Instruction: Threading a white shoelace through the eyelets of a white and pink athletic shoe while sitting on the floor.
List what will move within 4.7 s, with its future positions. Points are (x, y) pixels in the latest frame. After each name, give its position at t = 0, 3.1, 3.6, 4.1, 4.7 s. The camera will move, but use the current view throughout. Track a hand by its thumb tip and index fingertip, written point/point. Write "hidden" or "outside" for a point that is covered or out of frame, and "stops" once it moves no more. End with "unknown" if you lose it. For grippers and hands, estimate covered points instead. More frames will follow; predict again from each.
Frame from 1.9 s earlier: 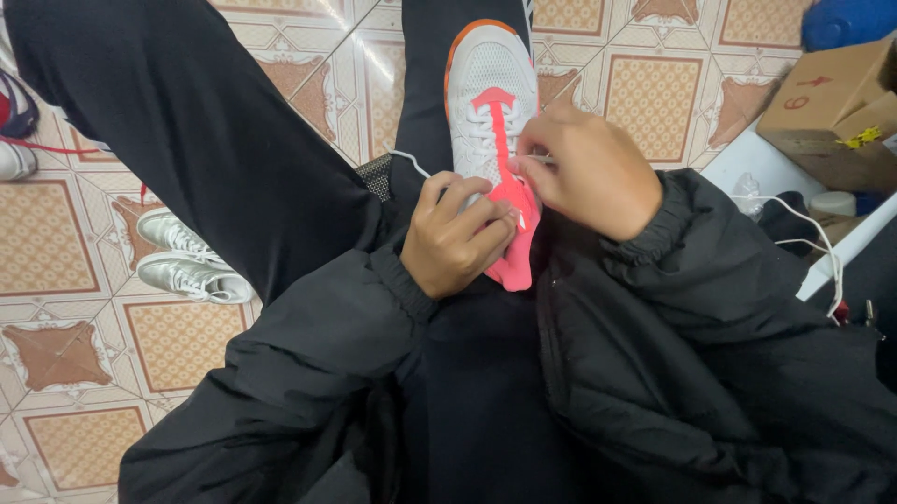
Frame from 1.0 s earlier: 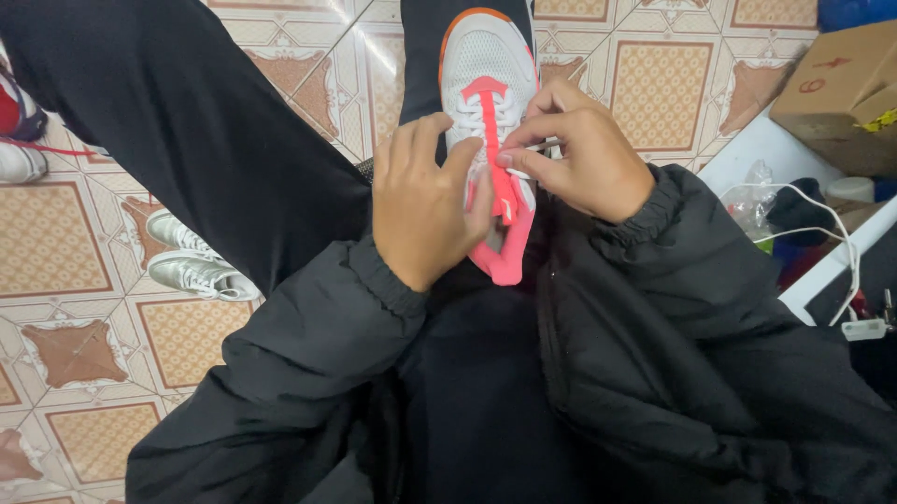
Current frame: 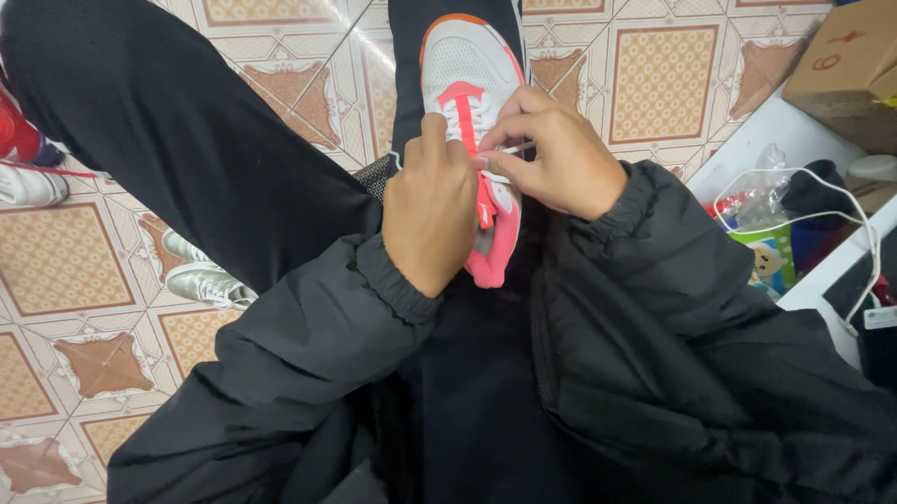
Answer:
white and pink athletic shoe: (472, 143) (482, 139) (526, 128) (524, 126) (533, 119)
white shoelace: (479, 162) (327, 254) (355, 209) (440, 134) (531, 111)
right hand: (488, 161)/(488, 154) (530, 128)/(515, 116) (561, 139)/(559, 125) (557, 120)/(553, 103) (556, 123)/(548, 107)

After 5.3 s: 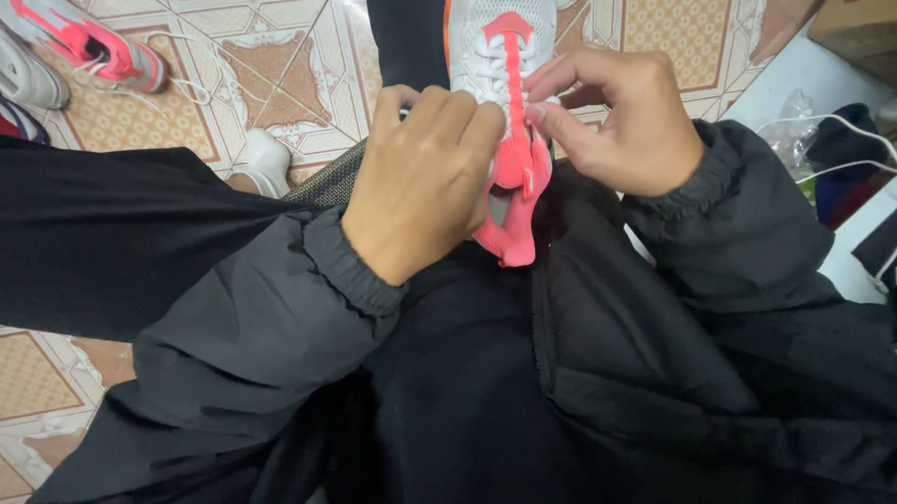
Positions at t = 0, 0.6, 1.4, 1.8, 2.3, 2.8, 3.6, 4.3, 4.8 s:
white and pink athletic shoe: (510, 115) (508, 123) (489, 117) (498, 115) (451, 135) (431, 121) (436, 126) stops
white shoelace: (507, 101) (518, 124) (427, 125) (434, 136) (412, 202) (405, 188) (408, 182) (416, 164) (447, 192)
left hand: (483, 140)/(489, 130) (469, 166)/(474, 137) (364, 128)/(378, 149) (365, 163)/(374, 176) (374, 224)/(373, 222) (378, 241)/(377, 237) (380, 220)/(375, 214) (370, 191)/(361, 213) (436, 241)/(412, 248)
right hand: (541, 114)/(541, 98) (536, 118)/(534, 101) (498, 162)/(503, 117) (536, 139)/(540, 88) (513, 153)/(503, 131) (488, 133)/(465, 119) (487, 134)/(470, 117) (485, 118)/(492, 122) (487, 131)/(481, 115)

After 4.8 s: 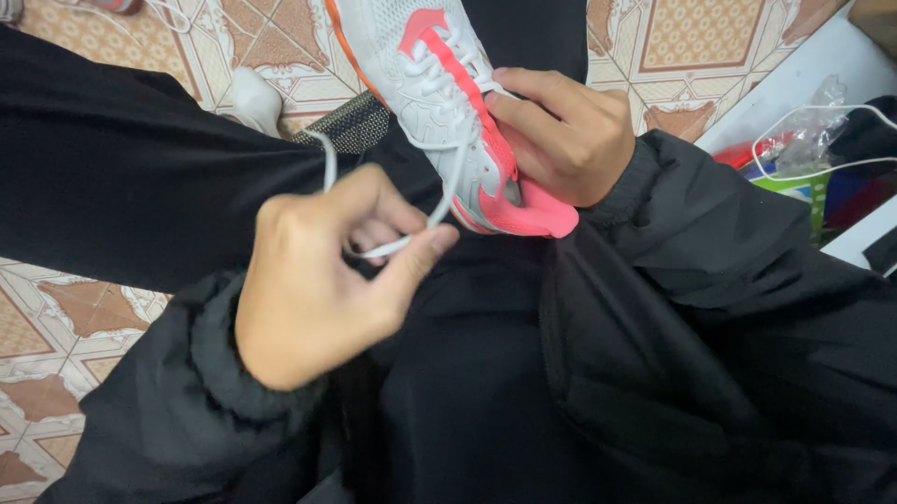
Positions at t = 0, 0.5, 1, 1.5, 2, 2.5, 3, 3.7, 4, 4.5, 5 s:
white and pink athletic shoe: (448, 101) (457, 98) (492, 149) (453, 109) (464, 107) (484, 106) (500, 105) (493, 105) (490, 105) (488, 103) (488, 111)
white shoelace: (451, 182) (468, 129) (476, 109) (472, 174) (468, 137) (457, 174) (422, 179) (453, 133) (482, 161) (416, 199) (431, 193)
left hand: (437, 239)/(410, 247) (448, 148)/(463, 170) (475, 107)/(463, 110) (455, 204)/(452, 200) (445, 148)/(431, 150) (386, 236)/(381, 239) (335, 277)/(341, 259) (445, 150)/(435, 138) (483, 217)/(471, 213) (332, 287)/(322, 289) (430, 139)/(431, 122)
right hand: (498, 114)/(493, 97) (506, 105)/(510, 104) (500, 120)/(491, 105) (507, 120)/(495, 107) (513, 124)/(503, 104) (533, 125)/(549, 99) (540, 134)/(550, 101) (518, 155)/(522, 106) (500, 155)/(488, 107) (500, 150)/(491, 96) (498, 152)/(496, 95)

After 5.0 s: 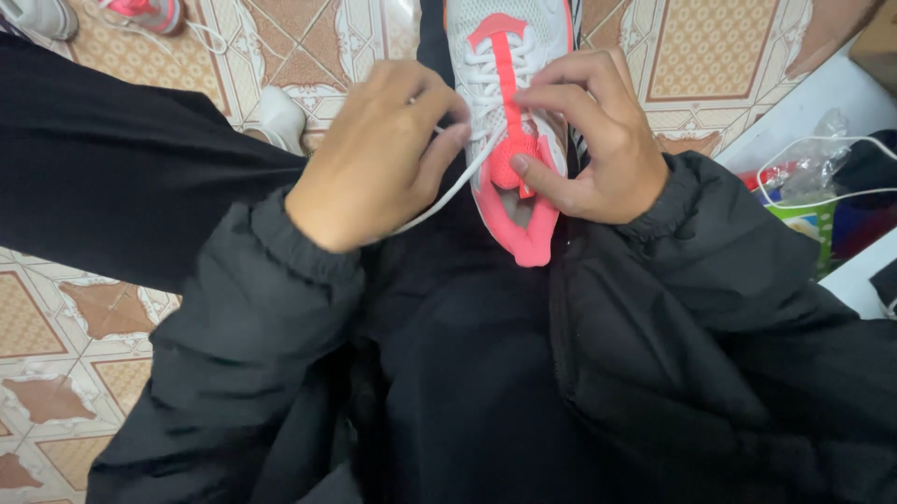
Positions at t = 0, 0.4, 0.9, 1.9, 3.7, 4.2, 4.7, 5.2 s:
white and pink athletic shoe: (512, 112) (516, 113) (512, 115) (515, 113) (500, 89) (510, 93) stops
white shoelace: (455, 185) (464, 186) (463, 175) (425, 192) hidden hidden hidden (464, 136)
left hand: (457, 134)/(459, 119) (474, 148)/(468, 164) (441, 195)/(451, 183) (358, 256)/(360, 247) unknown
right hand: (519, 152)/(520, 97) (528, 152)/(527, 102) (523, 157)/(518, 110) (525, 161)/(526, 108) (531, 159)/(533, 152) (554, 182)/(531, 157) (550, 181)/(516, 152) (542, 174)/(516, 154)

